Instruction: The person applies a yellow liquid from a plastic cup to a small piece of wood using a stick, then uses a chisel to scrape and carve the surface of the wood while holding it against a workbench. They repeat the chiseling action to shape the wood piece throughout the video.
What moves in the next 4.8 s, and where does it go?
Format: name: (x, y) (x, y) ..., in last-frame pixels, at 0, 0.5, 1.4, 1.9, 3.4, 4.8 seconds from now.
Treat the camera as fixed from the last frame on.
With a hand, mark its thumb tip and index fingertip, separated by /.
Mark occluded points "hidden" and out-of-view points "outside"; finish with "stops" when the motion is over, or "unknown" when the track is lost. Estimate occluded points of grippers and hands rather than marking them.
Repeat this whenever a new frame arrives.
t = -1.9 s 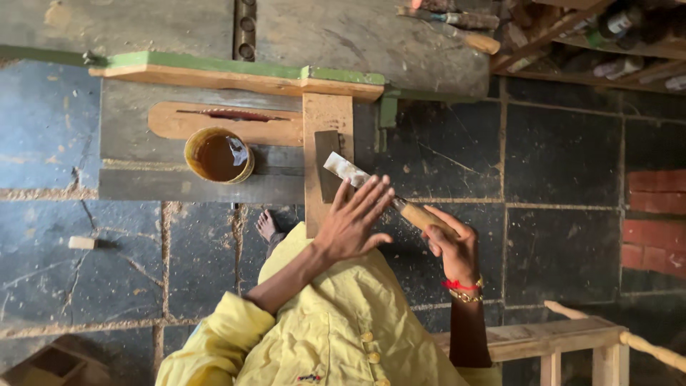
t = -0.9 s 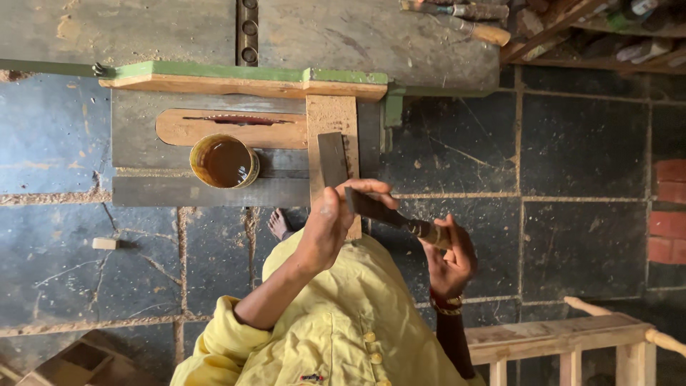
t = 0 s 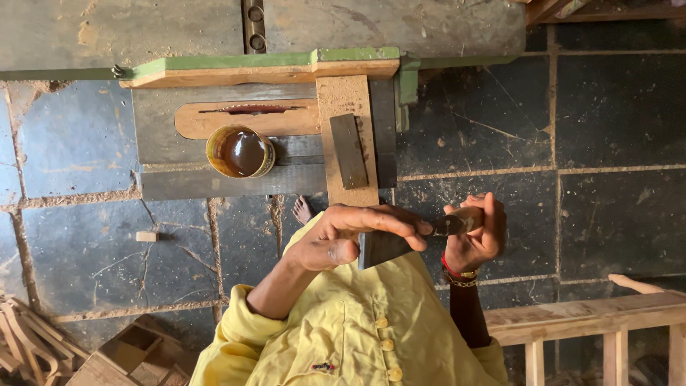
wide chisel with wooden handle: (422, 232) (427, 232) (493, 169) (487, 168) (426, 193) (436, 160)
dark rectangular sharpening stone: (348, 151) (348, 151) (349, 154) (349, 126) (366, 152) (366, 152)
left hand: (344, 249)/(407, 236) (346, 238)/(396, 249) (355, 124)/(320, 100) (356, 153)/(326, 134) (449, 159)/(440, 132) (459, 134)/(443, 155)
right hand: (444, 206)/(489, 193) (446, 207)/(487, 193) (468, 210)/(483, 194) (470, 210)/(482, 192) (457, 219)/(442, 194) (461, 193)/(449, 169)

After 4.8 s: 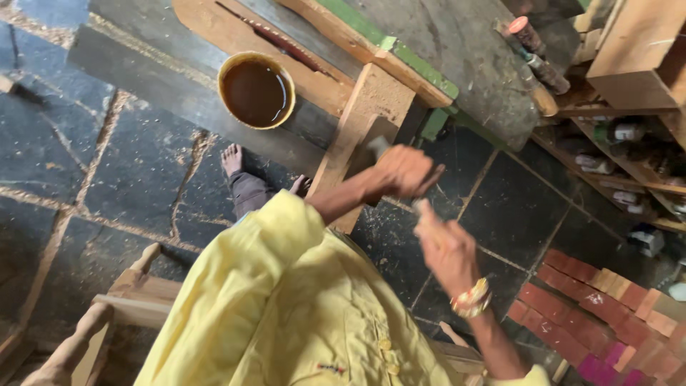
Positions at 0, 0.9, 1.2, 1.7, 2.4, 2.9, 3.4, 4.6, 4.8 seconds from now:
wide chisel with wooden handle: (409, 190) (413, 183) (405, 214) (405, 195) (397, 227) (388, 231) (386, 231) (380, 221) (409, 187)
left hand: (441, 178)/(412, 185) (443, 165)/(413, 175) (436, 192)/(406, 198) (431, 182)/(400, 189) (428, 197)/(394, 205) (419, 201)/(386, 210) (417, 202)/(388, 208) (409, 197)/(385, 197) (433, 175)/(402, 177)
right hand: (420, 235)/(424, 209) (420, 223)/(426, 198) (410, 253)/(417, 226) (410, 242)/(416, 218) (407, 259)/(413, 230) (399, 262)/(405, 233) (397, 262)/(403, 229) (392, 255)/(400, 224) (408, 233)/(417, 205)

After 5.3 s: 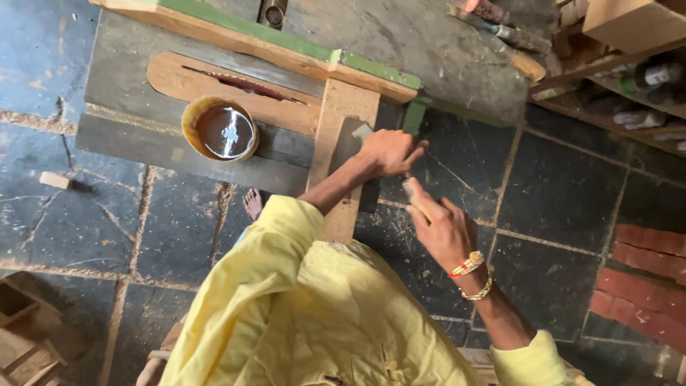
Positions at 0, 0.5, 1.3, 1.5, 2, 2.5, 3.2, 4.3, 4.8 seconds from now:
wide chisel with wooden handle: (400, 174) (402, 164) (407, 173) (399, 221) (407, 236) (406, 234) (416, 198) (405, 234) (409, 209)
left hand: (425, 153)/(399, 164) (424, 153)/(404, 158) (428, 156)/(405, 169) (422, 189)/(401, 199) (432, 205)/(410, 216) (432, 199)/(409, 212) (438, 178)/(419, 189) (429, 201)/(408, 214) (429, 184)/(407, 196)
right hand: (410, 213)/(412, 184) (414, 218)/(412, 186) (419, 222)/(416, 189) (411, 252)/(408, 220) (421, 266)/(419, 233) (419, 262)/(417, 230) (431, 238)/(427, 205) (418, 265)/(415, 236) (418, 244)/(417, 215)

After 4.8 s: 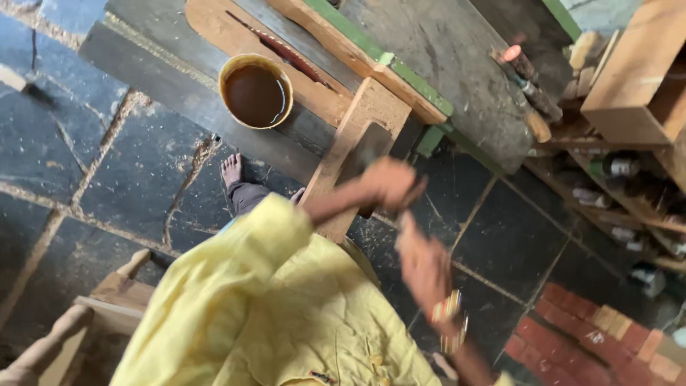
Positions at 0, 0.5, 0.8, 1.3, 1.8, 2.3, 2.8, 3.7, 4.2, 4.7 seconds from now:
wide chisel with wooden handle: (399, 207) (406, 180) (387, 236) (401, 203) (406, 183) (409, 168) (406, 183) (394, 194) (387, 229) (385, 235)
left hand: (422, 188)/(397, 195) (432, 168)/(405, 175) (415, 211)/(392, 214) (424, 184)/(401, 189) (430, 172)/(411, 172) (434, 158)/(409, 165) (428, 175)/(409, 179) (421, 175)/(400, 179) (416, 198)/(395, 202) (413, 208)/(388, 214)
right hand: (401, 242)/(407, 214) (408, 226)/(414, 202) (393, 265)/(399, 237) (403, 240)/(408, 209) (409, 223)/(415, 196) (411, 214)/(417, 187) (407, 226)/(413, 196) (398, 236)/(404, 205) (395, 261)/(401, 227) (386, 266)/(393, 233)

